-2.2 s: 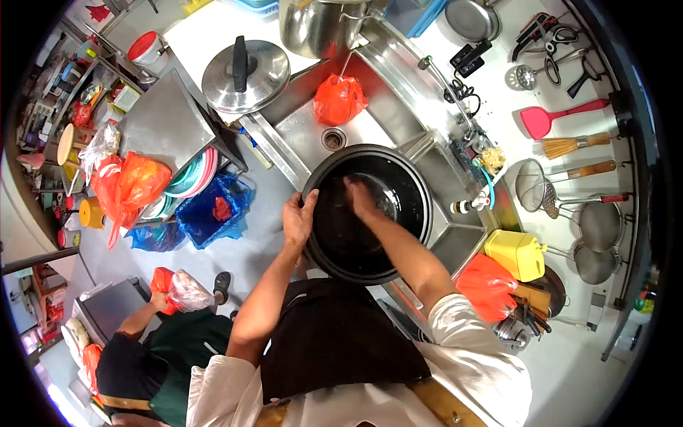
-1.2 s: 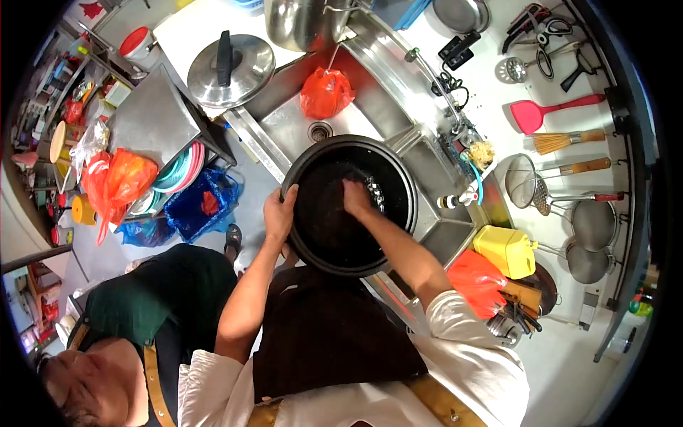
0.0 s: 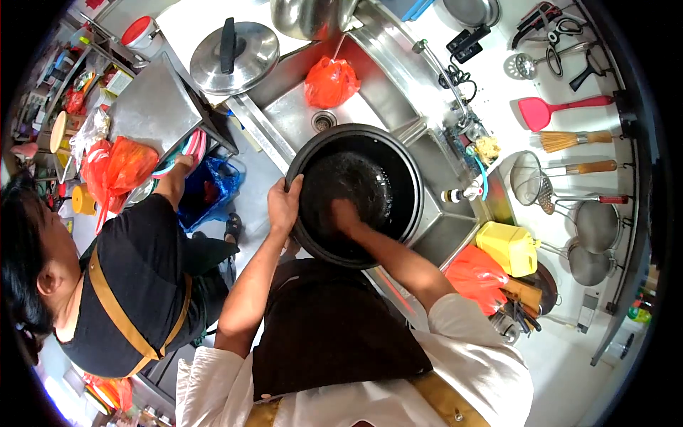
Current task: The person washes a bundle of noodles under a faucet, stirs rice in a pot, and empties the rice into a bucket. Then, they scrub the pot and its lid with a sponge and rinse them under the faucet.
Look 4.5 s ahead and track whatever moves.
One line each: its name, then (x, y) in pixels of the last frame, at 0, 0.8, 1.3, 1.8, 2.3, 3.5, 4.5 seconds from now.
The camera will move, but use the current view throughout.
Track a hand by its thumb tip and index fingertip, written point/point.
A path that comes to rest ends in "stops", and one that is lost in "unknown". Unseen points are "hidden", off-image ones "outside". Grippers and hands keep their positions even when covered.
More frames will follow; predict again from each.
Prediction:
gray scouring sponge: hidden (375, 205) (342, 163) (342, 158) (354, 163) (314, 176) (339, 148)
left hand: (301, 177)/(298, 186) (299, 177)/(293, 189) (302, 180)/(295, 189) (306, 183)/(302, 189) (304, 184)/(298, 193) (304, 182)/(303, 197) (299, 219)/(306, 234)
right hand: (331, 211)/(334, 211) (375, 201)/(375, 200) (342, 160)/(342, 162) (336, 179)/(336, 175) (364, 173)/(357, 164) (306, 180)/(306, 174) (349, 142)/(347, 138)

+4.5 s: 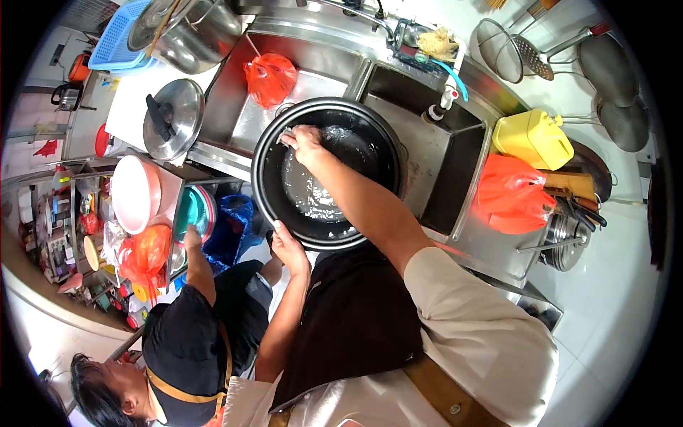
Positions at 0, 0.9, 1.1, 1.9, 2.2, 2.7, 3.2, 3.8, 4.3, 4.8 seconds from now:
large black-lined rice cooker pot: (327, 174) (331, 177) (330, 174) (344, 188) (360, 187) (369, 195) (371, 211) (378, 213) (381, 213) (381, 217)
gray scouring sponge: (288, 137) (289, 148) (285, 203) (297, 215) (332, 145) (319, 196) (347, 239) (325, 202) (330, 203) (334, 221)
left hand: (276, 224)/(292, 232) (261, 210)/(272, 207) (266, 213)/(279, 213) (281, 222)/(282, 222) (327, 242)/(312, 239) (348, 253)/(339, 246) (352, 260)/(321, 255) (332, 247)/(321, 237) (359, 264)/(349, 255) (383, 278)/(387, 275)
right hand: (293, 126)/(290, 124) (290, 141)/(292, 137) (290, 211)/(286, 208) (302, 220)/(298, 220) (332, 142)/(334, 139) (318, 193)/(313, 194) (349, 244)/(349, 243) (323, 205)/(320, 201) (329, 208)/(325, 206) (333, 229)/(331, 226)

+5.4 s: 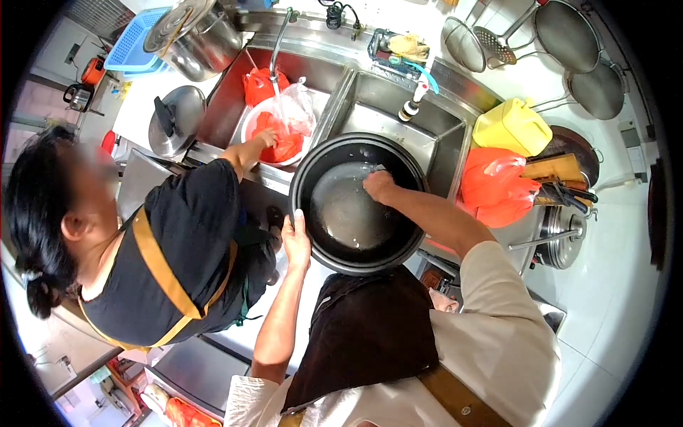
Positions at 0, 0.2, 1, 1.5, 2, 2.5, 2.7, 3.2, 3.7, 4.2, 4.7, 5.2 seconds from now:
large black-lined rice cooker pot: (360, 204) (359, 201) (364, 197) (362, 193) (360, 188) (351, 192) (354, 191) (354, 196) (359, 198) (355, 204) stops
gray scouring sponge: (372, 173) (376, 215) (312, 205) (317, 176) (386, 150) (372, 233) (341, 231) (359, 160) (321, 191) (335, 172) (331, 177) (373, 170)
left hand: (299, 211)/(299, 213) (297, 217)/(304, 225) (311, 223)/(316, 231) (314, 225)/(320, 229) (312, 206)/(315, 210) (307, 214)/(309, 226) (308, 210)/(309, 217) (311, 220)/(311, 220) (312, 224)/(311, 229) (310, 234)/(309, 240) stops
right hand: (372, 189)/(372, 187) (390, 230)/(389, 227) (305, 195)/(306, 194) (314, 168)/(316, 170) (392, 164)/(391, 161) (378, 242)/(378, 244) (347, 237)/(341, 240) (354, 172)/(354, 164) (323, 196)/(318, 193) (336, 178)/(332, 175) (333, 182)/(326, 180) (371, 177)/(365, 167)

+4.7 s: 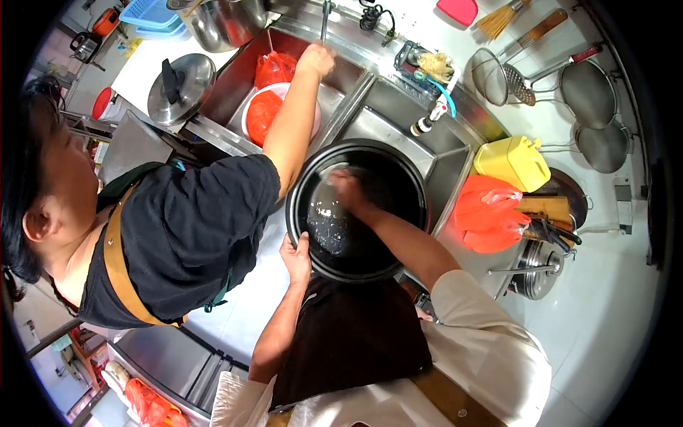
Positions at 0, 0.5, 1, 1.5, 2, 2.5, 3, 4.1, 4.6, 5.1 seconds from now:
large black-lined rice cooker pot: (356, 210) (357, 211) (358, 206) (350, 195) (350, 190) (352, 188) (354, 189) stops
gray scouring sponge: (335, 177) (376, 178) (327, 195) (329, 186) (332, 227) (378, 185) (345, 230) (384, 146) (370, 144) (390, 177)
left hand: (305, 234)/(304, 242) (304, 231)/(303, 239) (301, 225)/(301, 226) (293, 211)/(293, 213) (295, 204)/(296, 208) (298, 204)/(299, 208) (303, 198)/(305, 206) (300, 202)/(301, 205) (301, 202)/(303, 201) (305, 200)/(306, 202)
right hand: (336, 183)/(329, 180) (373, 184)/(368, 174) (327, 196)/(324, 192) (326, 187)/(325, 180) (337, 237)/(334, 235) (378, 196)/(376, 189) (350, 245)/(351, 244) (385, 165)/(386, 163) (373, 156)/(373, 154) (392, 191)/(392, 188)

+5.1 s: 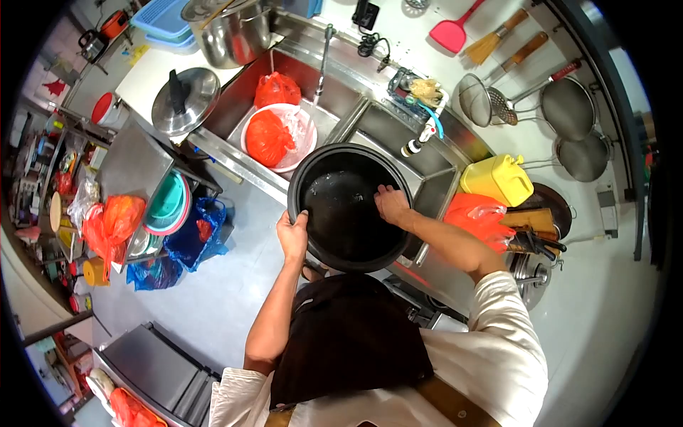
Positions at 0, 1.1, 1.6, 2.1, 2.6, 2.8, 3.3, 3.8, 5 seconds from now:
large black-lined rice cooker pot: (350, 207) (402, 152) (414, 162) (407, 162) (402, 156) (402, 155) (404, 157) (413, 164) (400, 167)
gray scouring sponge: (382, 194) (373, 210) (395, 165) (406, 161) (381, 160) (379, 158) (379, 161) (404, 180) (423, 80)
left hand: (304, 212)/(305, 214) (449, 156)/(440, 156) (406, 141)/(397, 148) (396, 146)/(385, 152) (401, 151)/(391, 157) (398, 150)/(388, 156) (400, 150)/(391, 155) (393, 144)/(387, 149) (396, 149)/(387, 156)
right hand: (384, 208)/(383, 205) (391, 202)/(389, 200) (415, 161)/(415, 162) (417, 155)/(419, 154) (395, 147)/(390, 146) (391, 144)/(383, 143) (394, 145)/(392, 148) (408, 171)/(408, 168) (443, 79)/(442, 77)

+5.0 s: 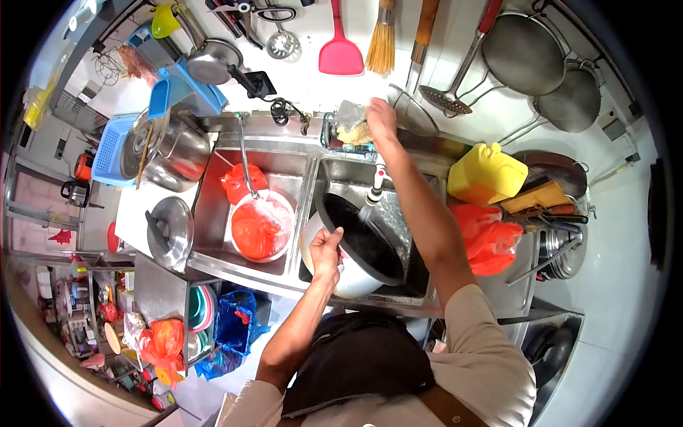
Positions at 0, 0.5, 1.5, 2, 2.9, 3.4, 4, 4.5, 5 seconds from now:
large black-lined rice cooker pot: (351, 246) (350, 246) (341, 236) (344, 250) (334, 225) (332, 212) (305, 210) (309, 218) (302, 226)
left hand: (340, 228)/(333, 242) (375, 248)/(369, 250) (359, 251)/(356, 249) (327, 182)/(326, 189) (373, 268)/(366, 265) (382, 274)/(373, 273) (290, 271)/(273, 266) (276, 256)/(264, 248) (245, 247)/(244, 235)
right hand: (365, 108)/(365, 103) (330, 235)/(331, 228) (336, 210)/(350, 210) (349, 284)/(353, 273) (357, 234)/(352, 236) (337, 226)/(332, 226) (367, 185)/(362, 189) (367, 196)/(359, 196) (368, 206)/(368, 207)

